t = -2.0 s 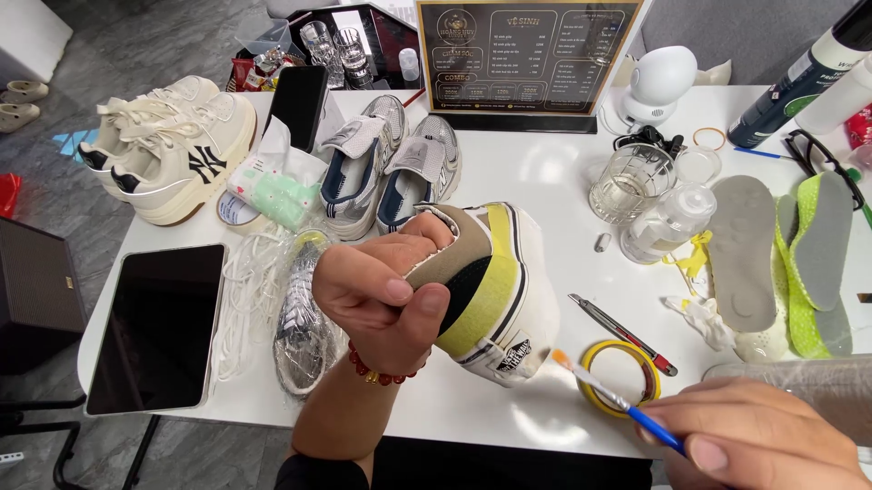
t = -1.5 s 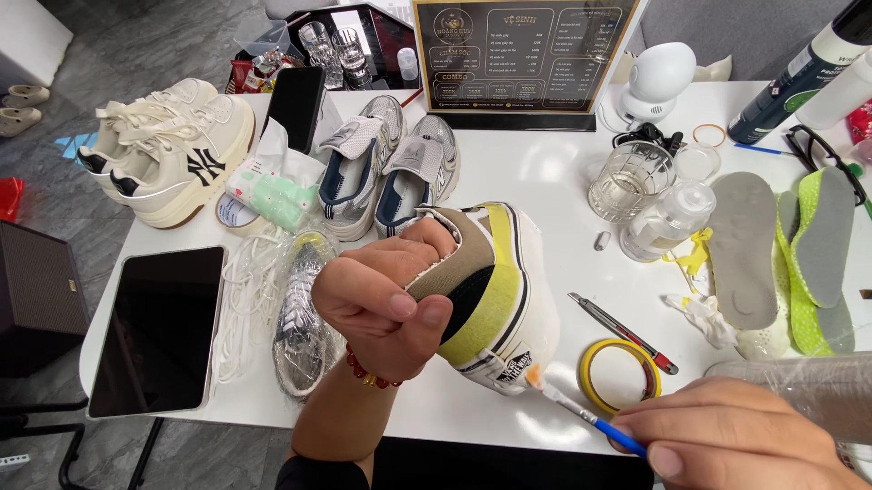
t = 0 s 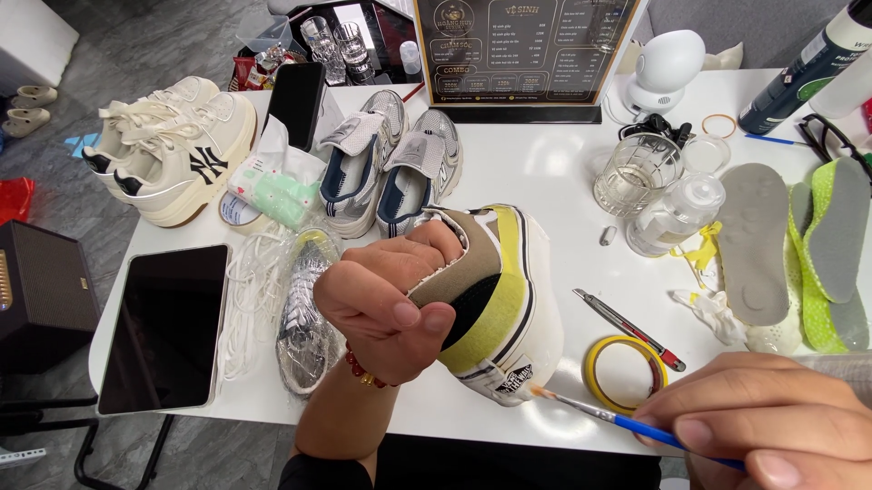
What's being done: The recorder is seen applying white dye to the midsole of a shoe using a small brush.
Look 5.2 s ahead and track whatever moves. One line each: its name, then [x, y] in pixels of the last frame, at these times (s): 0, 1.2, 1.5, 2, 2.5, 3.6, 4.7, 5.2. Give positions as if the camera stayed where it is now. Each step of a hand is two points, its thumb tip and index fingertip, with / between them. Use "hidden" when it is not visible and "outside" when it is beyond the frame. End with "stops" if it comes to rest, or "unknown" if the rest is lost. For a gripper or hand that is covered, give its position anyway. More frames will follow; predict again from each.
small blue-handled paintbrush: [657, 434] [697, 390] [702, 375] [693, 403] [687, 404] [671, 417] [676, 383] [685, 381]
left hand: [439, 307]/[405, 304] [465, 324]/[432, 326] [472, 333]/[443, 344] [461, 330]/[434, 345] [485, 340]/[465, 352] [483, 334]/[468, 345] [478, 321]/[467, 323] [476, 314]/[461, 322]
right hand: [686, 446]/[701, 423] [807, 400]/[743, 352] [833, 375]/[768, 337] [825, 430]/[758, 375] [838, 426]/[760, 374] [824, 459]/[758, 416] [791, 402]/[764, 370] [786, 386]/[795, 362]

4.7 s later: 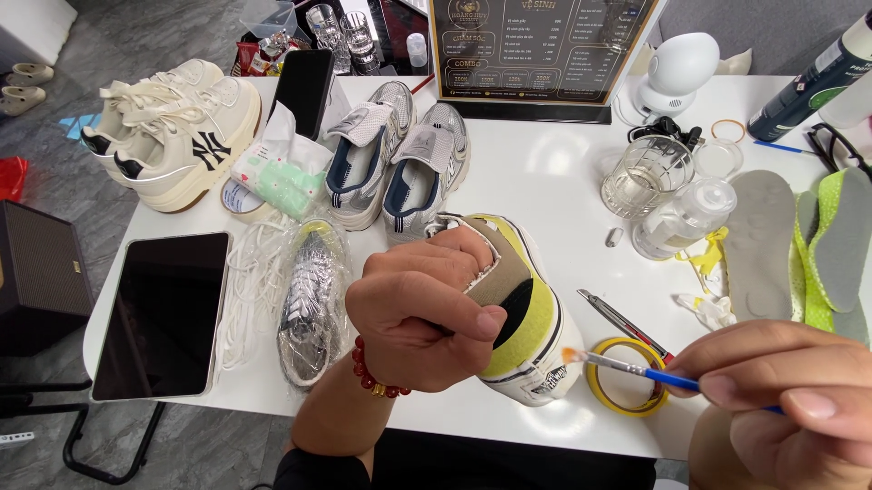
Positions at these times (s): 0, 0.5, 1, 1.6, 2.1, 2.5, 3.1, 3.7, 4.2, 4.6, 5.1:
small blue-handled paintbrush: [688, 385] [695, 384] [702, 383] [680, 395] [690, 406] [702, 398] [707, 390] [708, 397] [714, 377] [721, 340] [710, 369]
left hand: [495, 315]/[486, 316] [493, 308]/[480, 315] [510, 321]/[507, 335] [514, 343]/[510, 354] [520, 338]/[520, 356] [518, 343]/[511, 359] [523, 349]/[513, 366] [528, 361]/[519, 375] [523, 368]/[509, 378] [512, 347]/[505, 356] [518, 337]/[512, 347]
right hand: [806, 409]/[781, 375] [798, 393]/[809, 369] [856, 410]/[775, 362] [776, 451]/[759, 385] [789, 452]/[774, 386] [808, 400]/[740, 361] [841, 395]/[763, 353] [835, 403]/[756, 358] [866, 379]/[792, 334] [835, 311]/[775, 292] [840, 367]/[764, 333]

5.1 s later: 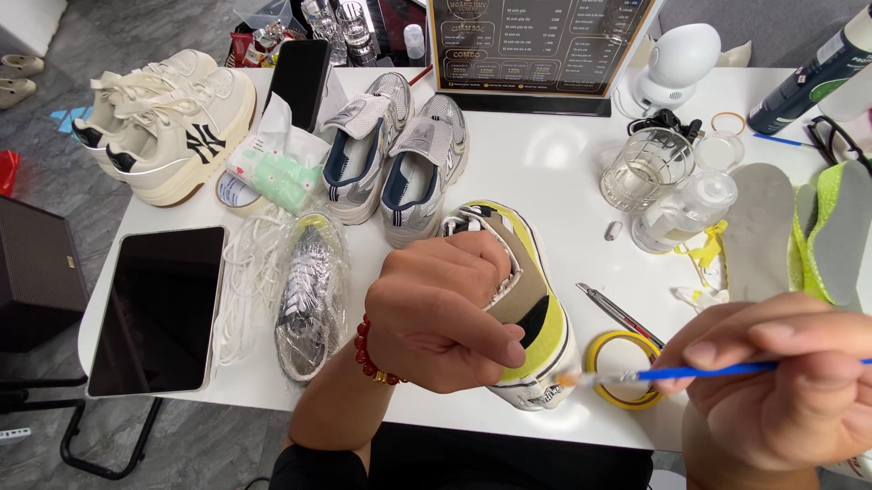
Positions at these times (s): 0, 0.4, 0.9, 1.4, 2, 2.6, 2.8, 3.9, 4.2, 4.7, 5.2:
brown Vans sneaker with yellow masking tape: [520, 297] [521, 290] [518, 288] [509, 286] [500, 280] [502, 279] [504, 279] [512, 284] stops
small blue-handled paintbrush: [711, 370] [708, 364] [690, 409] [690, 430] [706, 424] [706, 405] [716, 357] [718, 386] [705, 332] [710, 394] [701, 421]
left hand: [517, 339]/[511, 352] [507, 304]/[507, 317] [499, 303]/[508, 314] [517, 309]/[520, 320] [538, 339]/[544, 354] [544, 348]/[544, 365] [538, 341]/[540, 371] [526, 356]/[516, 393] [530, 358]/[516, 391] [526, 362]/[516, 396] [525, 356]/[514, 388]
right hand: [845, 369]/[767, 334] [819, 358]/[752, 326] [793, 441]/[723, 371] [747, 426]/[713, 408] [811, 455]/[778, 402] [801, 439]/[768, 383] [831, 356]/[765, 318] [861, 411]/[771, 348] [748, 301]/[691, 319] [823, 417]/[756, 368] [699, 437]/[751, 404]

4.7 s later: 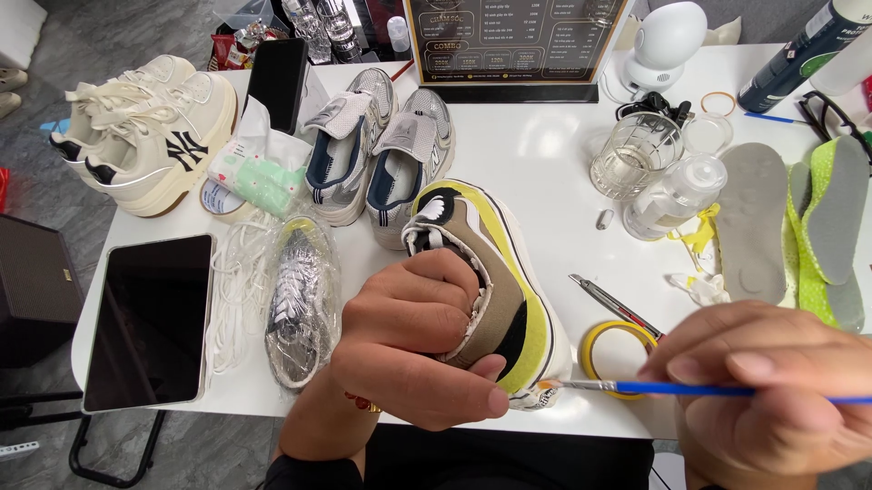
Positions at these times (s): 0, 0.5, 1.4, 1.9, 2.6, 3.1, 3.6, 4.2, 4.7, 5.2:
brown Vans sneaker with yellow masking tape: [496, 290] [493, 289] [420, 269] [412, 272] [449, 309] stops
small blue-handled paintbrush: [702, 391] [693, 419] [487, 242] [518, 208] [665, 361] [656, 387] [650, 399] [661, 381] [650, 366] [656, 356]
left hand: [510, 367]/[498, 404] [509, 360]/[497, 395] [427, 314]/[411, 327] [419, 318]/[401, 339] [447, 361]/[431, 387] [454, 369]/[443, 402] [460, 365]/[451, 392] [457, 363]/[447, 389] [456, 343]/[450, 370] [454, 341]/[448, 368]
right hand: [816, 412]/[748, 362] [691, 434]/[742, 401] [468, 256]/[463, 249] [512, 197]/[509, 202] [778, 343]/[733, 310] [779, 383]/[728, 351] [764, 400]/[717, 360] [789, 369]/[735, 330] [720, 361]/[681, 337] [733, 356]/[692, 328]

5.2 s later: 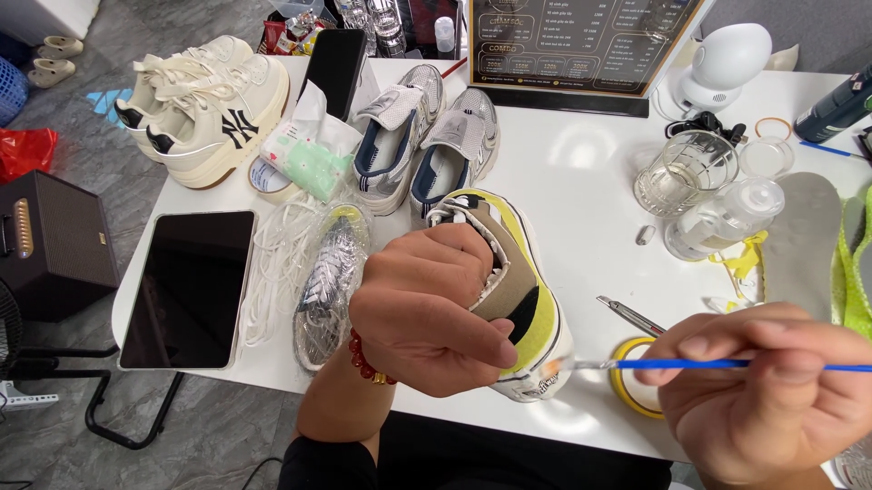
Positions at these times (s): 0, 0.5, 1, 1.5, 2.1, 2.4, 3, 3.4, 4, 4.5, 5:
small blue-handled paintbrush: [706, 363] [706, 365] [689, 435] [690, 422] [708, 380] [711, 361] [711, 385] [724, 314] [703, 378] [724, 321] [725, 336]
left hand: [506, 325]/[505, 348] [498, 313]/[491, 328] [495, 293]/[484, 304] [493, 281]/[481, 296] [469, 262]/[456, 276] [464, 263]/[450, 279] [466, 277]/[450, 287] [469, 297]/[451, 314] [486, 283]/[474, 290] [485, 300]/[476, 317] [482, 298]/[473, 314]
right hand: [793, 368]/[746, 339] [782, 373]/[748, 337] [764, 442]/[751, 401] [800, 471]/[757, 408] [812, 431]/[777, 362] [829, 347]/[767, 333] [824, 391]/[771, 345] [812, 310]/[764, 302] [784, 407]/[765, 356] [844, 312]/[781, 305] [830, 334]/[782, 312]

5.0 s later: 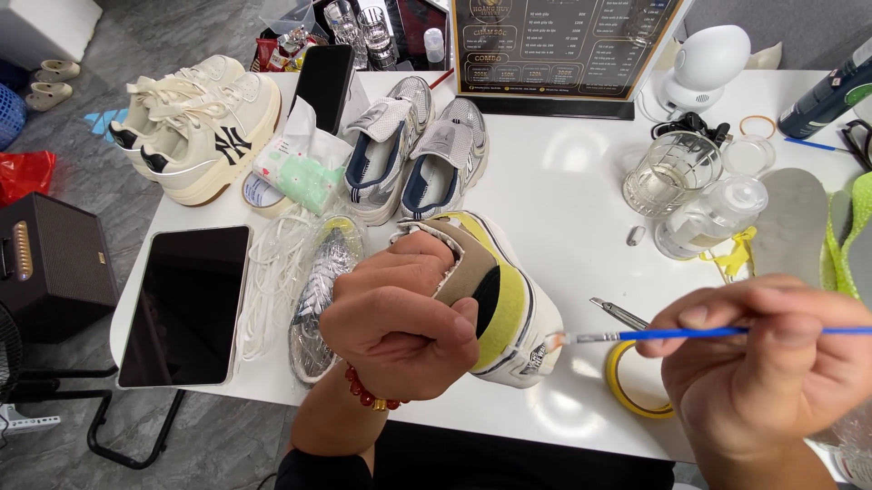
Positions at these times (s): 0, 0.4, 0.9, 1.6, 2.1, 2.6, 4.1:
brown Vans sneaker with yellow masking tape: [490, 291] [494, 296] [495, 301] [477, 298] [479, 307] [470, 313] [469, 296]
small blue-handled paintbrush: [708, 332] [703, 356] [707, 352] [693, 364] [694, 312] [684, 348] [642, 446]
left hand: [469, 300]/[459, 316] [478, 336]/[465, 352] [485, 362]/[467, 394] [423, 318]/[387, 330] [413, 322]/[372, 326] [400, 340]/[369, 353] [429, 308]/[405, 334]
right hand: [807, 326]/[761, 306] [827, 336]/[763, 328] [818, 331]/[764, 327] [777, 382]/[732, 340] [752, 309]/[706, 291] [759, 364]/[700, 332] [668, 452]/[665, 445]

